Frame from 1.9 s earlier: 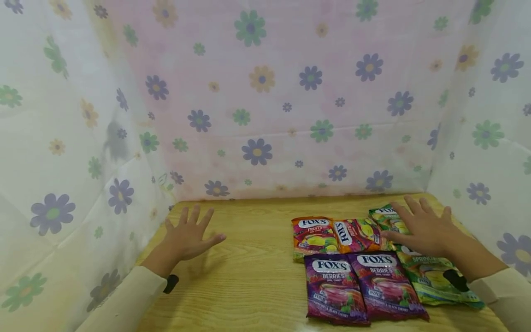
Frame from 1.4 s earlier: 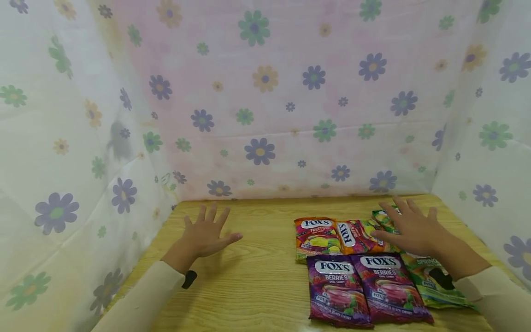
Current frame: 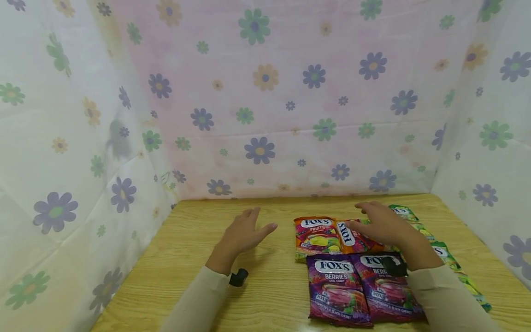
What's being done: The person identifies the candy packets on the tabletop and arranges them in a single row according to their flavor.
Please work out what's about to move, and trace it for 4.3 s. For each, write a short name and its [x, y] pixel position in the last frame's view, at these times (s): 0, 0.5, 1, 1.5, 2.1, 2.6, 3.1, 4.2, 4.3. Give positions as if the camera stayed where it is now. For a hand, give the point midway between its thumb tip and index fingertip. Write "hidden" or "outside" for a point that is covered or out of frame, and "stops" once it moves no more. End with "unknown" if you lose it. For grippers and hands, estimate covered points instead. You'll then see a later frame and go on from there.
orange Fox's Fruits candy packet: [317, 237] [317, 237] [317, 237] [317, 237] [317, 237] [316, 235] [309, 231] [279, 224] [278, 224]
left hand: [262, 215] [276, 219] [287, 226] [291, 230] [293, 230] [293, 229] [288, 224] [257, 215] [255, 214]
right hand: [344, 214] [335, 222] [329, 229] [327, 231] [326, 231] [324, 229] [317, 223] [288, 215] [286, 215]

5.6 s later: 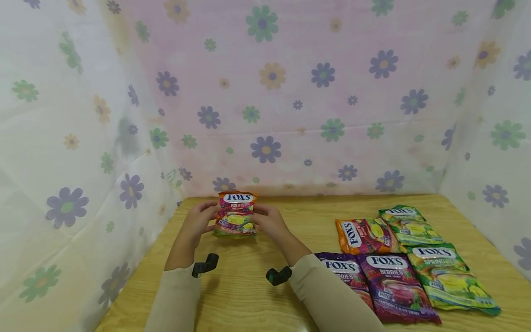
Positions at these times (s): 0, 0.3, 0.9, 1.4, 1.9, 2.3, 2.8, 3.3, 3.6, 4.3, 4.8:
orange Fox's Fruits candy packet: [236, 214] [225, 217] [218, 225] stops
left hand: [212, 203] [204, 206] [197, 212] [197, 215] [198, 216] [197, 215] [199, 209] [210, 200] [225, 199] [263, 210] [293, 213]
right hand: [244, 211] [233, 215] [221, 223] [221, 225] [221, 228] [221, 228] [219, 227] [232, 217] [253, 212] [303, 206] [322, 203]

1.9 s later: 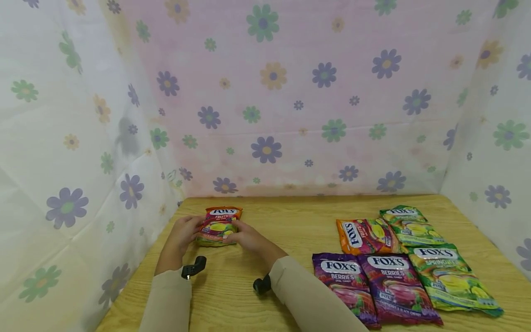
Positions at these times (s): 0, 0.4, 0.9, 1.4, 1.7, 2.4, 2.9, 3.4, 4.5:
left hand: [199, 216] [198, 216] [199, 209] [210, 200] [225, 199] [264, 210] [294, 213] [319, 218] [348, 244]
right hand: [222, 228] [222, 228] [220, 227] [233, 217] [254, 213] [304, 207] [323, 204] [334, 206] [348, 214]

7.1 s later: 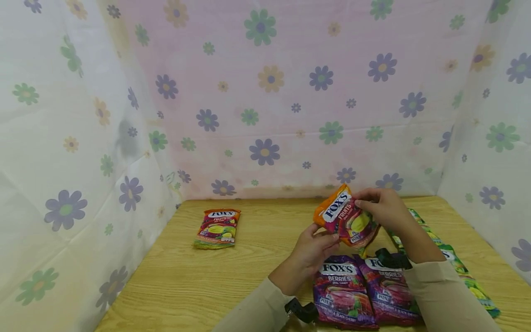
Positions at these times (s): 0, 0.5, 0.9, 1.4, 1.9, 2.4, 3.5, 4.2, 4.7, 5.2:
orange Fox's Fruits candy packet: [348, 219] [343, 219] [342, 219] [337, 217] [329, 214] [314, 209] [279, 203] [269, 208] [259, 212] [257, 217]
left hand: [331, 228] [325, 221] [322, 218] [316, 214] [306, 210] [290, 204] [256, 198] [245, 202] [236, 205] [234, 211]
right hand: [348, 199] [345, 200] [345, 201] [341, 196] [333, 197] [323, 198] [290, 198] [280, 205] [273, 212] [271, 215]

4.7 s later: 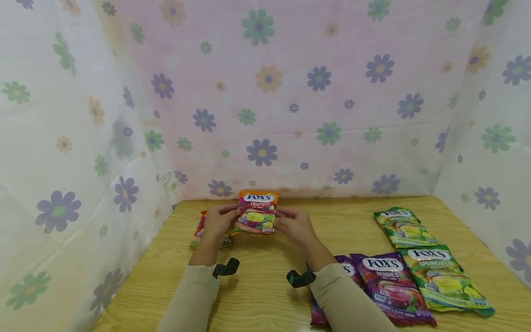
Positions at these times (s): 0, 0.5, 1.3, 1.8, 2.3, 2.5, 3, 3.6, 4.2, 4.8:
orange Fox's Fruits candy packet: [256, 213] [254, 218] [254, 224] stops
left hand: [233, 206] [231, 212] [229, 216] [227, 217] [226, 216] [227, 216] [227, 217] [231, 218] [254, 218] [270, 225]
right hand: [271, 212] [268, 215] [265, 220] [263, 222] [261, 223] [260, 223] [259, 224] [261, 221] [270, 217] [305, 217]

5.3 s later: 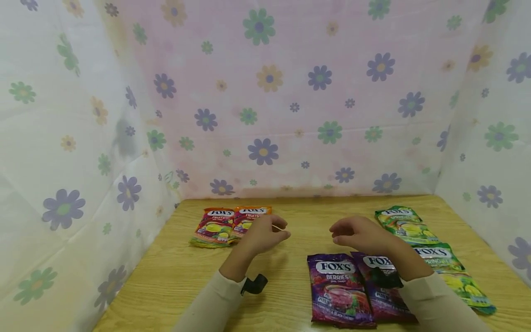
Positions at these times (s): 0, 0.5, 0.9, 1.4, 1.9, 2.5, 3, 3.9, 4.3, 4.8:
purple Fox's Berries candy packet: [340, 290] [340, 290] [340, 290] [338, 289] [331, 276] [328, 266] [326, 262] [319, 245] [318, 239] [315, 224]
left hand: [284, 230] [298, 244] [303, 256] [302, 259] [299, 247] [309, 256] [307, 253] [301, 237] [299, 231] [292, 224]
right hand: [325, 235] [335, 247] [340, 257] [337, 253] [331, 241] [331, 232] [328, 227] [323, 244] [322, 237] [320, 224]

